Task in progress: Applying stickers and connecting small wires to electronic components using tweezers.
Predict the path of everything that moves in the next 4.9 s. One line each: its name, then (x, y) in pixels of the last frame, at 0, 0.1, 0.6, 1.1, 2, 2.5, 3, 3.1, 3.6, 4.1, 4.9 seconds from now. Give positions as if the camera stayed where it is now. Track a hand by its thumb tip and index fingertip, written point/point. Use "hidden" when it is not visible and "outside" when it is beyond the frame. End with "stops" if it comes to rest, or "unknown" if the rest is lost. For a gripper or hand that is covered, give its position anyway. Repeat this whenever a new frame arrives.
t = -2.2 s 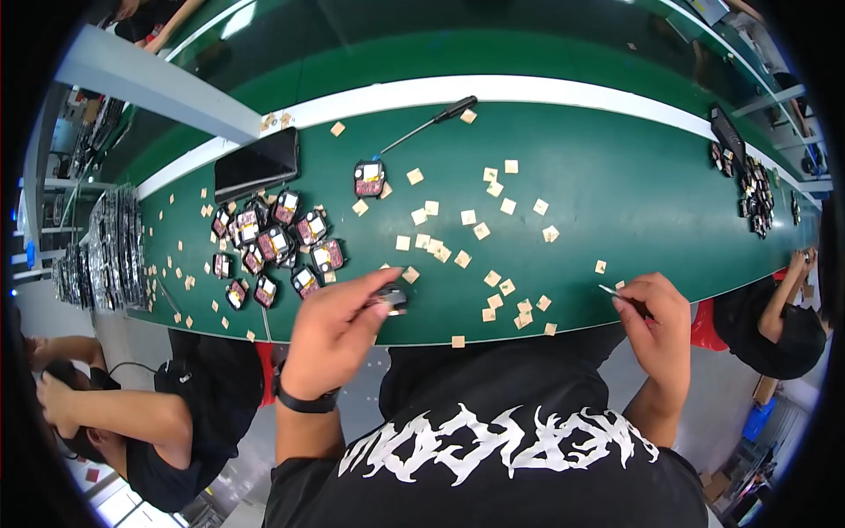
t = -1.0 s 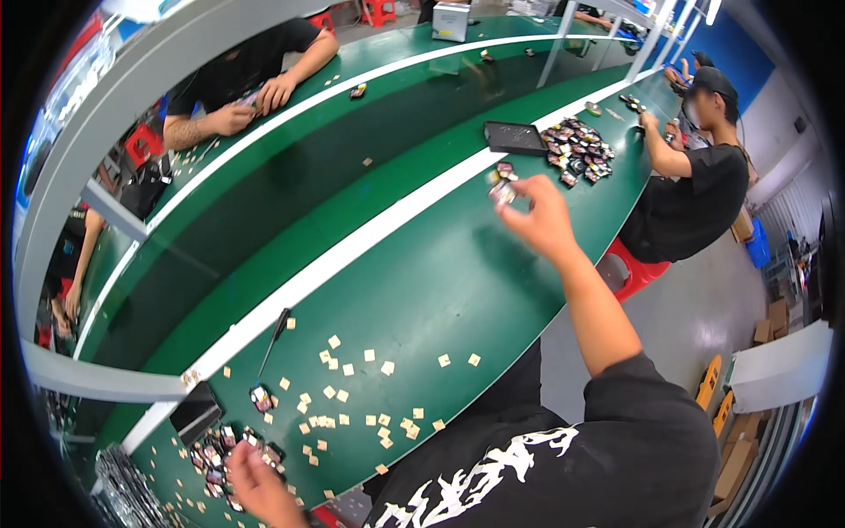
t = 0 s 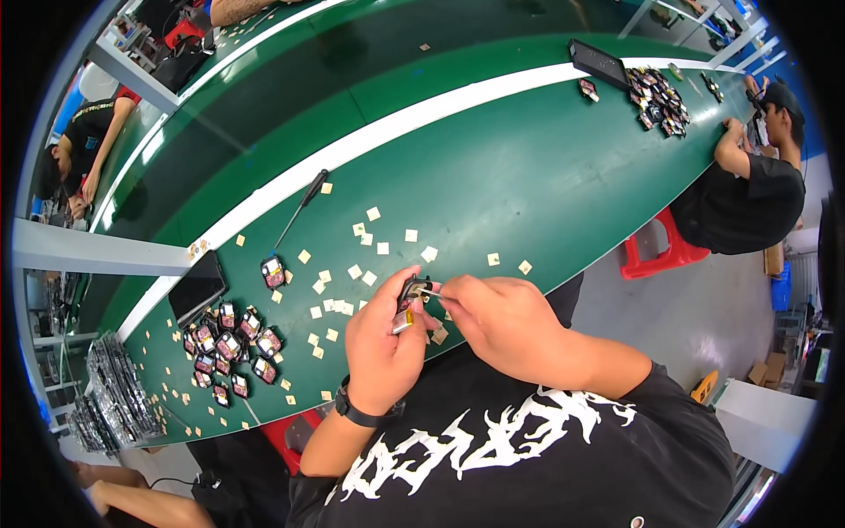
metal tweezers: (441, 296) (441, 301) (452, 295) (463, 289) (482, 307) (482, 292) (486, 299) (485, 301) (498, 347) (492, 360) (602, 168)
black electronic module with battery: (415, 293) (415, 296) (428, 296) (428, 304) (436, 310) (440, 320) (436, 321) (435, 320) (438, 320) (436, 329) (247, 337)
left hand: (418, 304)/(415, 269) (419, 305)/(419, 270) (420, 320)/(421, 260) (425, 311)/(433, 285) (438, 324)/(444, 293) (436, 335)/(451, 302) (427, 311)/(445, 304) (428, 311)/(445, 301) (431, 345)/(445, 291) (429, 354)/(445, 301) (251, 347)/(239, 327)
right hand: (455, 306)/(451, 294) (455, 307)/(454, 296) (429, 336)/(420, 310) (455, 315)/(459, 303) (455, 317)/(459, 315) (446, 321)/(459, 308) (460, 325)/(459, 320) (463, 323)/(462, 322) (474, 335)/(460, 316) (479, 341)/(449, 320) (591, 161)/(595, 152)

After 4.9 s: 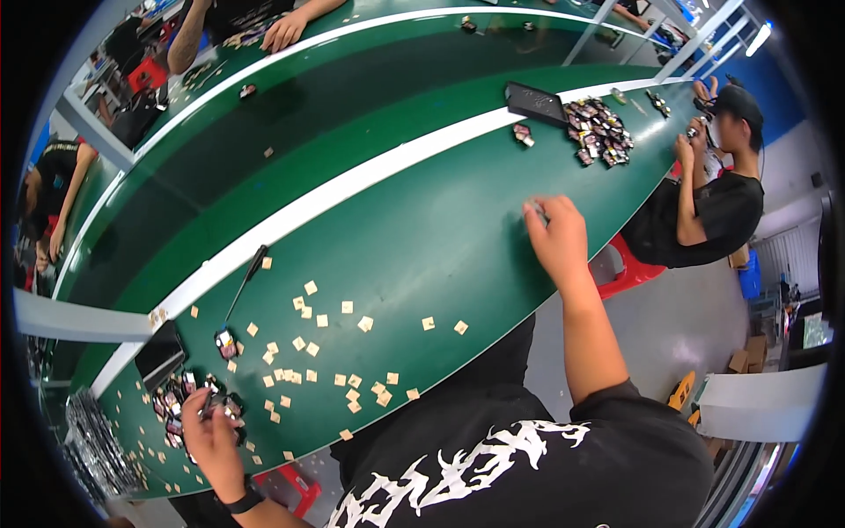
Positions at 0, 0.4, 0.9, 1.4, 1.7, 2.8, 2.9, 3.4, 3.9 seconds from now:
metal tweezers: (541, 215) (506, 250) (444, 308) (366, 374) (366, 382) (369, 363) stops
black electronic module with battery: (211, 400) (181, 393) (176, 364) stops
black electronic module with battery: (523, 135) (529, 128) (372, 379) (323, 385) (330, 382) (341, 368) stops
left hand: (216, 409)/(203, 390) (184, 404)/(170, 391) (337, 396)/(325, 352) (338, 387)/(328, 357) (341, 385)/(334, 362) (343, 381)/(336, 350) (341, 382)/(335, 350) (339, 377)/(339, 354) (339, 373)/(333, 364)
right hand: (529, 209)/(533, 200) (518, 131)/(535, 140) (396, 378)/(374, 349) (379, 380)/(368, 370) (379, 389)/(373, 379) (382, 369)/(385, 365) (382, 369)/(382, 363) (369, 372)/(352, 356) (358, 374)/(360, 367)

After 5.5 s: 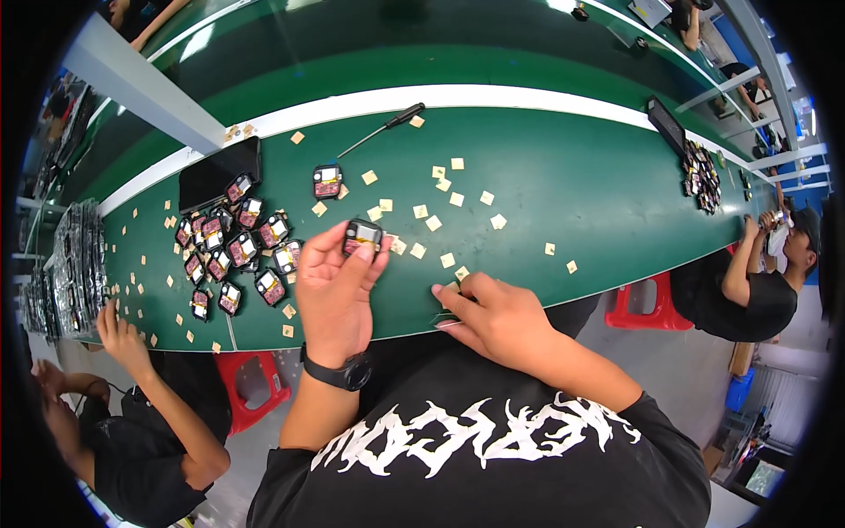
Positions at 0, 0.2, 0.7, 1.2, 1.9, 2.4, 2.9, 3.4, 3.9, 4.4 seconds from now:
metal tweezers: (449, 321) (447, 332) (471, 353) (328, 246) (361, 168) (342, 196) (322, 227) (782, 111) hidden (660, 93)
black electronic module with battery: (363, 239) (274, 237) (194, 255) (180, 234) (180, 234) (180, 234) (180, 234) (180, 234) (180, 234) hidden
left hand: (367, 249)/(354, 224) (273, 251)/(254, 230) (190, 259)/(181, 253) (148, 512)/(127, 507) outside outside/(217, 527) (203, 446)/(227, 440) (282, 409)/(309, 388) (403, 331)/(400, 310) (372, 294)/(374, 282)
right hand: (452, 326)/(445, 291) (450, 334)/(445, 299) (466, 333)/(462, 328) (347, 236)/(334, 229) (334, 235)/(337, 223) (314, 257)/(319, 245) (345, 221)/(349, 214) (743, 74)/(740, 75) outside (622, 85)/(618, 87)

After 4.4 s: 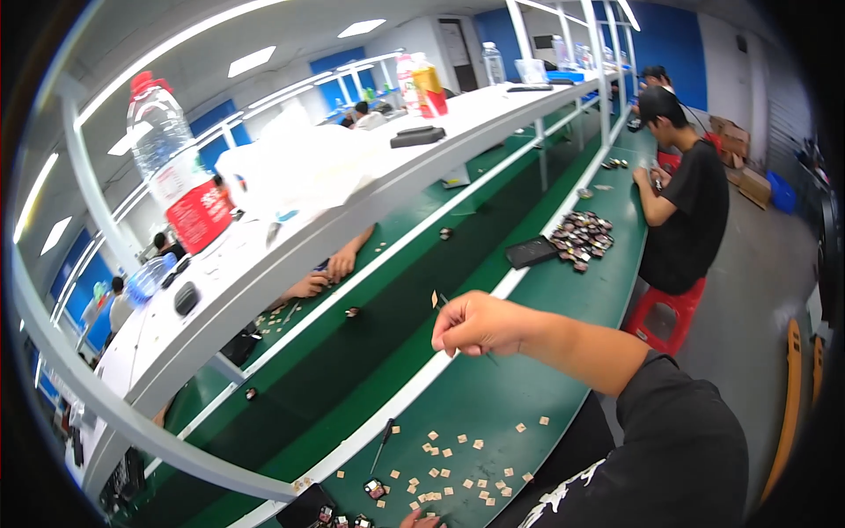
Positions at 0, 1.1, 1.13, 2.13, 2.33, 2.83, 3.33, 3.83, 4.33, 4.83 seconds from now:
metal tweezers: (459, 321) (607, 197) (610, 193) hidden hidden (556, 333) (521, 425) (505, 448) (490, 456) (511, 455)
black electronic module with battery: (580, 267) (580, 267) (580, 267) (580, 267) (575, 263) (548, 326) (477, 453) (474, 464) (477, 463) (481, 471)
left hand: (441, 524)/(436, 517) (454, 503)/(448, 492) (456, 497)/(450, 487) (443, 521)/(432, 509) (445, 520)/(432, 501) (487, 483)/(471, 475) (482, 455)/(466, 437) (479, 470)/(460, 451) (482, 470)/(465, 450) (486, 474)/(479, 458)
right hand: (439, 348)/(440, 347) (595, 207)/(597, 206) (597, 196)/(600, 195) (582, 269)/(587, 257) (569, 277)/(572, 267) (546, 340)/(548, 330) (518, 434)/(516, 427) (503, 464)/(515, 453) (501, 457)/(497, 451) (506, 464)/(508, 461)

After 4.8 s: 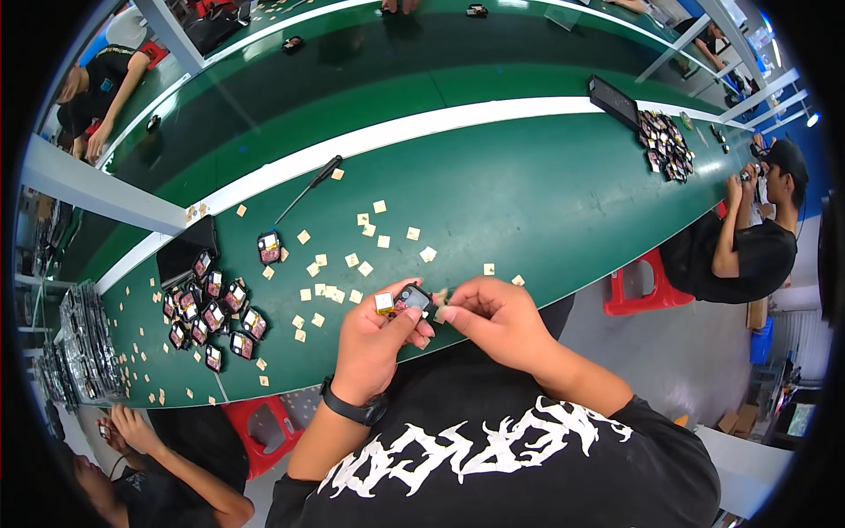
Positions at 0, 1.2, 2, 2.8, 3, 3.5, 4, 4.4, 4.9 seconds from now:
metal tweezers: (459, 305) (477, 314) (484, 312) (482, 314) (480, 311) (474, 311) (467, 321) (458, 320) (465, 320)
black electronic module with battery: (411, 300) (435, 308) (439, 306) (442, 307) (439, 307) (436, 303) (431, 307) stops
left hand: (414, 309)/(417, 279) (436, 313)/(445, 295) (437, 315)/(446, 290) (440, 317)/(449, 296) (439, 319)/(447, 294) (435, 314)/(442, 285) (422, 313)/(432, 284) (417, 312)/(429, 284) (427, 316)/(422, 287)
right hand: (447, 313)/(450, 310) (458, 320)/(461, 313) (466, 316)/(463, 306) (458, 316)/(456, 310) (455, 316)/(451, 307) (454, 314)/(448, 300) (447, 326)/(432, 300) (448, 325)/(435, 295) (453, 332)/(438, 297)

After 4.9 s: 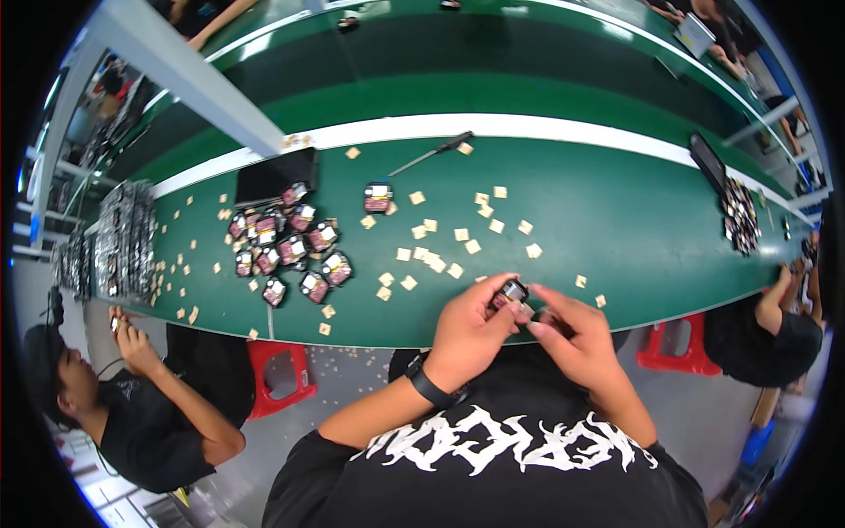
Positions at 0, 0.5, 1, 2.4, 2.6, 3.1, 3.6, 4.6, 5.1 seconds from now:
metal tweezers: (551, 321) (614, 298) (596, 289) (514, 291) (517, 288) (524, 287) (527, 287) (537, 285) (529, 292)
black electronic module with battery: (510, 296) (369, 266) hidden hidden hidden hidden hidden hidden hidden
left hand: (513, 308)/(514, 279) (363, 271)/(363, 243) (386, 262)/(365, 225) (510, 308)/(514, 294) (515, 308)/(516, 294) (521, 304)/(520, 293) (522, 305)/(520, 291) (530, 304)/(530, 291) (520, 309)/(524, 295)
right hand: (535, 329)/(533, 292) (613, 297)/(611, 285) (592, 291)/(591, 316) (714, 216)/(722, 183) (716, 217)/(722, 183) (720, 218)/(718, 185) (719, 217)/(717, 189) (730, 218)/(727, 193) (736, 214)/(731, 185)

